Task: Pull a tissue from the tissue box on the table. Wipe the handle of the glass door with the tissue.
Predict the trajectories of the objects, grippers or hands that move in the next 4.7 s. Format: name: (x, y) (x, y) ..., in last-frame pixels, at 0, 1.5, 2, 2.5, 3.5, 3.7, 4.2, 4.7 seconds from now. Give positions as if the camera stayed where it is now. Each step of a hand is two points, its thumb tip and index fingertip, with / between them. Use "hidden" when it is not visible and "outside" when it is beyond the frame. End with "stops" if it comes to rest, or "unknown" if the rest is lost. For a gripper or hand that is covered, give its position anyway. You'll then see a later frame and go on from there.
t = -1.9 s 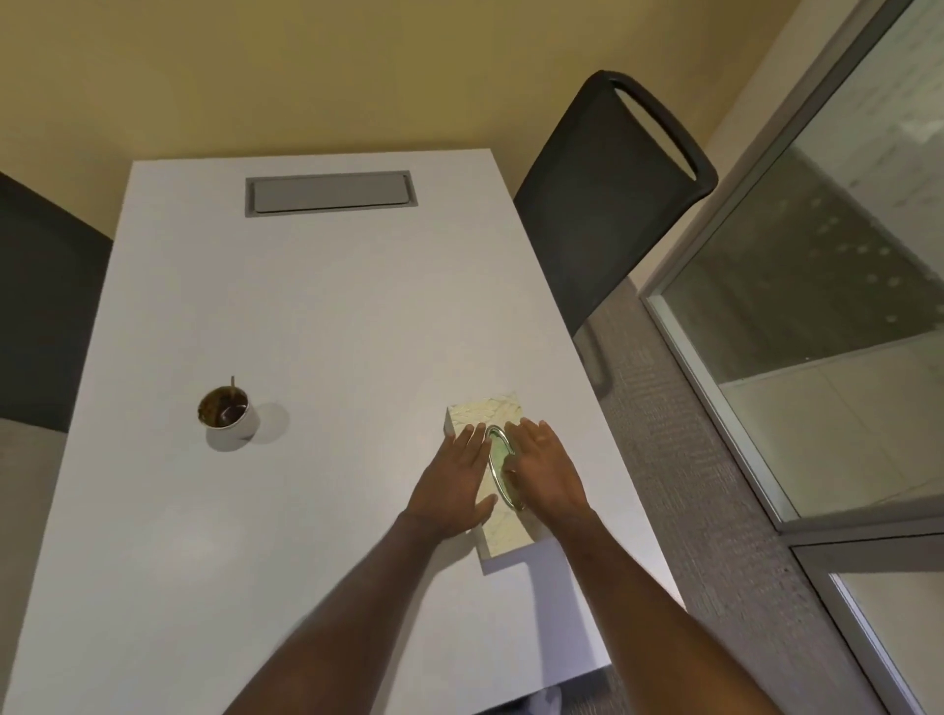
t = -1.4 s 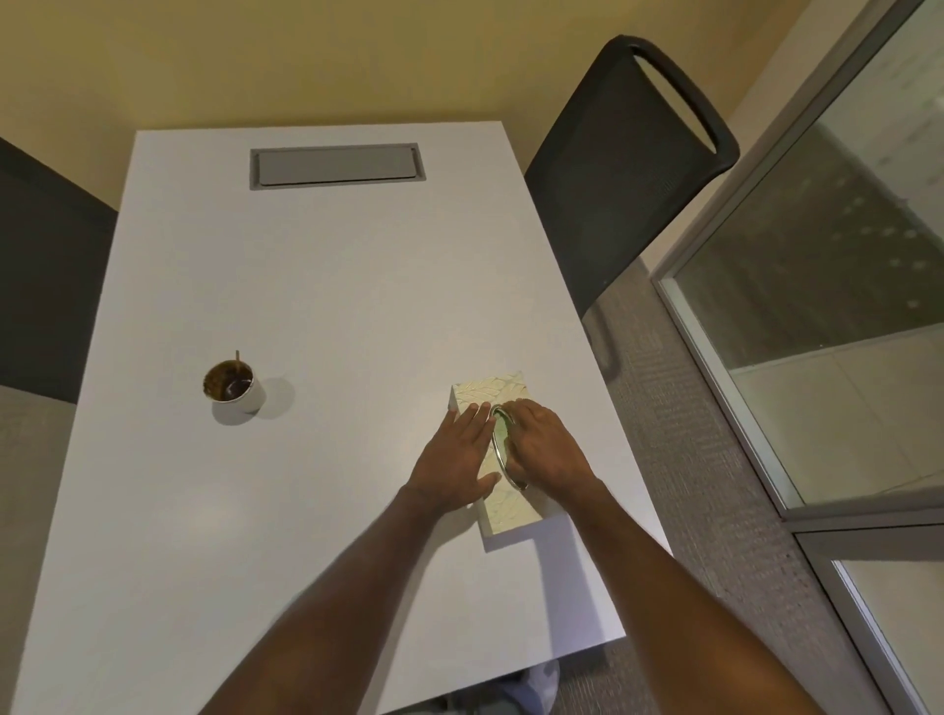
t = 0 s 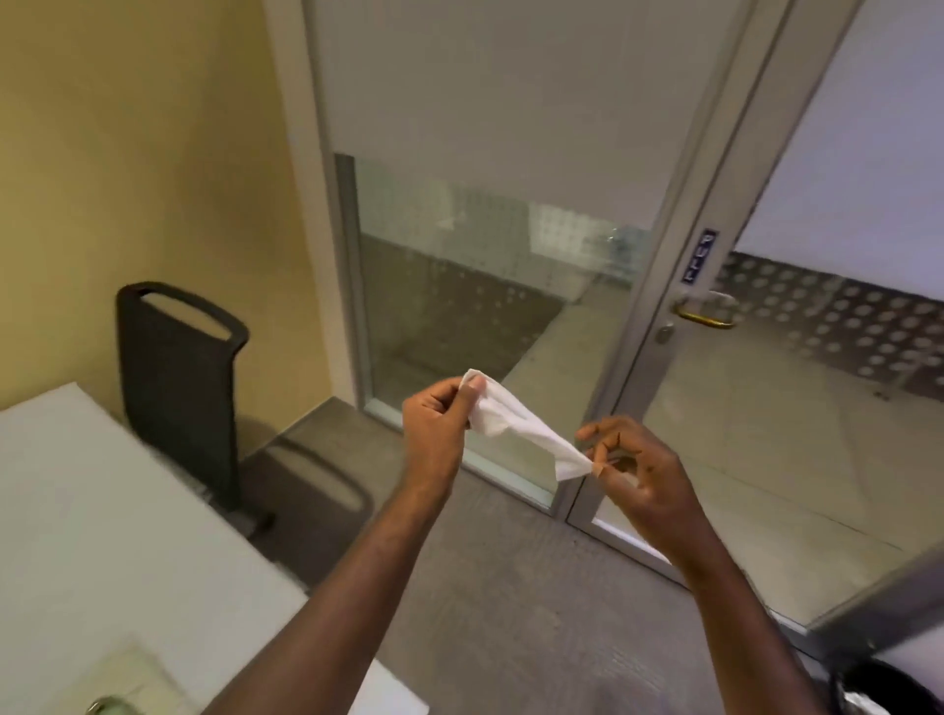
white paper tissue: (519, 422) (731, 319) (716, 317) (705, 314) (683, 295) (681, 305) hidden hidden
left hand: (477, 380)/(481, 410) (718, 313)/(708, 312) (712, 313)/(696, 301) (709, 312)/(691, 298) (657, 289)/(655, 289) (654, 290)/(655, 288) (656, 295)/(656, 294) (659, 301)/(658, 300)
right hand: (595, 466)/(594, 470) (757, 317)/(759, 316) (737, 326)/(731, 317) (720, 321)/(715, 318) (682, 304)/(682, 304) (692, 308)/(687, 313) (683, 297)/(687, 304) (683, 303)/(683, 311)

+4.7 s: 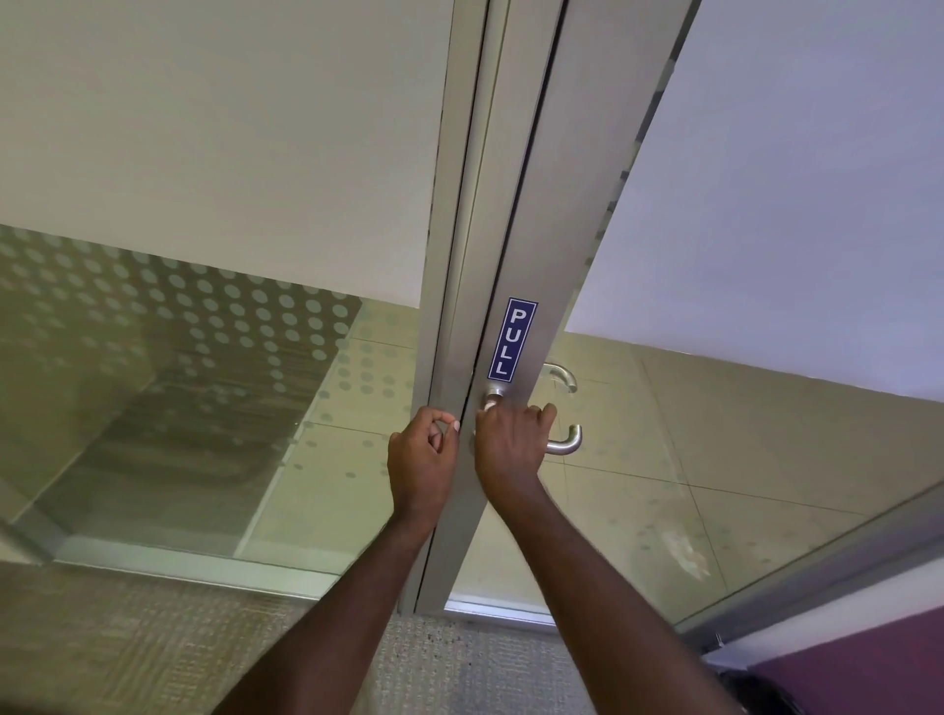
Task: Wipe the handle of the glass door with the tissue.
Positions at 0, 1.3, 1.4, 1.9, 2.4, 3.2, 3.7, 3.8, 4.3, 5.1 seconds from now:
white paper tissue: hidden (571, 434) (576, 441) (642, 463) (605, 450) (580, 457) (568, 429) (566, 432) (565, 431) (626, 403)
left hand: (455, 426)/(453, 428) (490, 407)/(501, 399) (490, 408)/(508, 393) (610, 450)/(611, 441) (594, 440)/(600, 438) (576, 447)/(573, 451) (566, 458)/(565, 463) (565, 461)/(563, 464) (499, 485)/(501, 489) (460, 491)/(464, 493)
right hand: (494, 417)/(496, 426) (583, 433)/(564, 435) (588, 439)/(566, 436) (661, 459)/(643, 422) (650, 431)/(610, 430) (595, 457)/(593, 451) (590, 461)/(575, 428) (592, 461)/(568, 428) (571, 426)/(562, 440) (622, 434)/(618, 411)

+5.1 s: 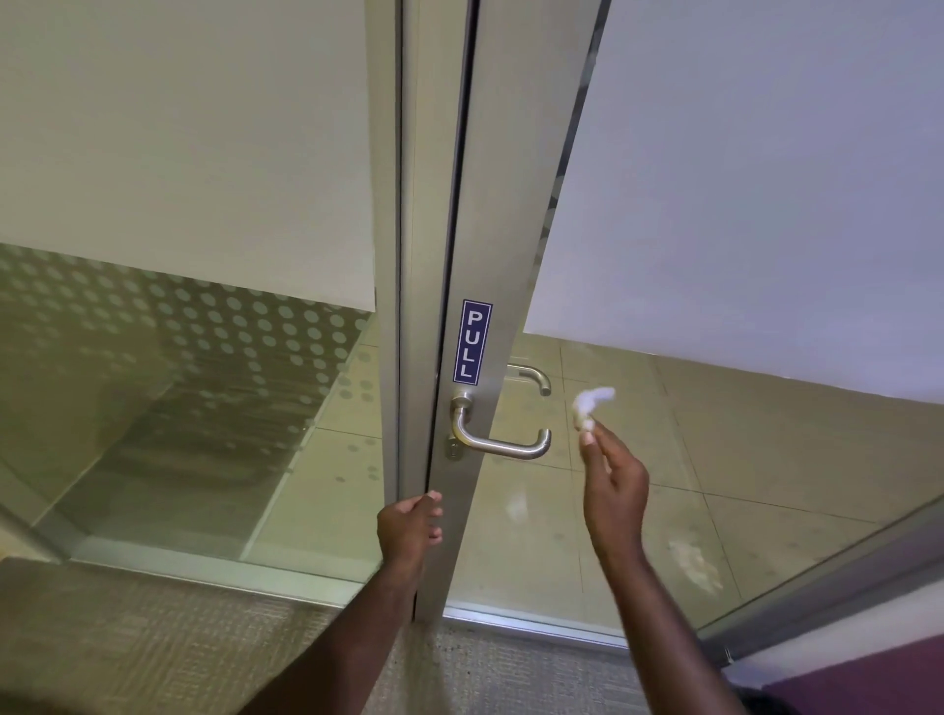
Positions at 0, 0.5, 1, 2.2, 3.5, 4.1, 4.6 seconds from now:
white paper tissue: (588, 405) (503, 444) (458, 416) hidden hidden (525, 427) (521, 456)
left hand: (432, 496)/(437, 498) (404, 478)/(412, 478) (410, 457)/(418, 459) (409, 444)/(415, 450) (416, 472)/(431, 466) (411, 464)/(426, 463) (414, 480)/(429, 478)
right hand: (584, 437)/(581, 414) (544, 463)/(520, 462) (469, 436)/(465, 420) (456, 412)/(458, 423) (519, 453)/(511, 447) (547, 449)/(536, 435) (541, 454)/(512, 434)

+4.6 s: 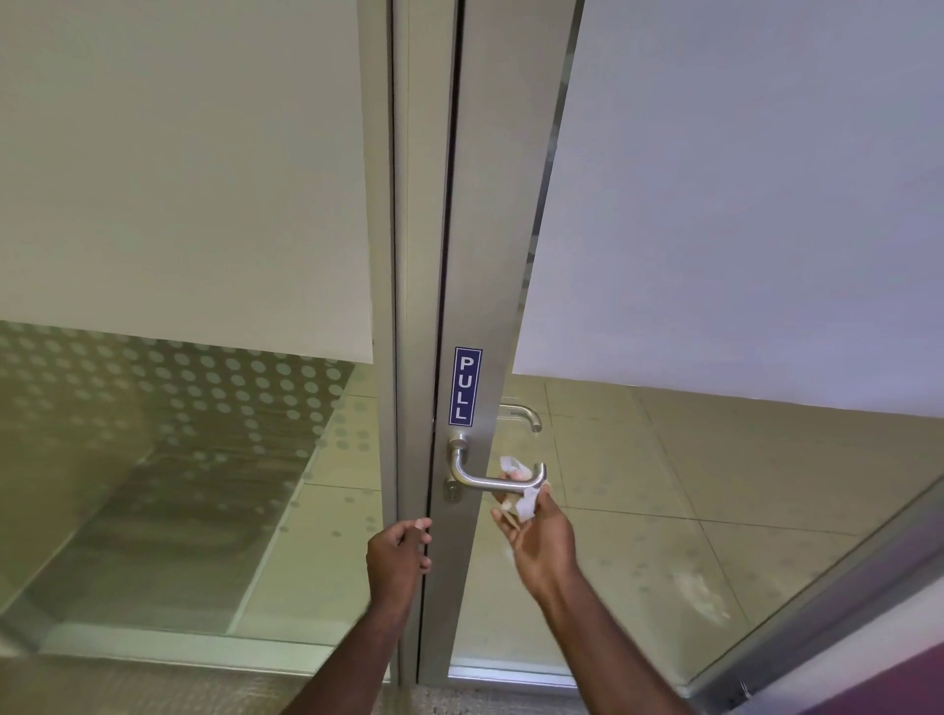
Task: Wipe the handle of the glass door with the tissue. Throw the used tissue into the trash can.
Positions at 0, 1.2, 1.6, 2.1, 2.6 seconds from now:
white paper tissue: (519, 492) (457, 492) (598, 538) outside outside
left hand: (416, 526)/(430, 522) (452, 471)/(453, 465) (599, 500)/(588, 526) (881, 597)/(900, 654) outside
right hand: (538, 488)/(509, 471) (481, 462)/(449, 493) (597, 555)/(611, 500) outside outside

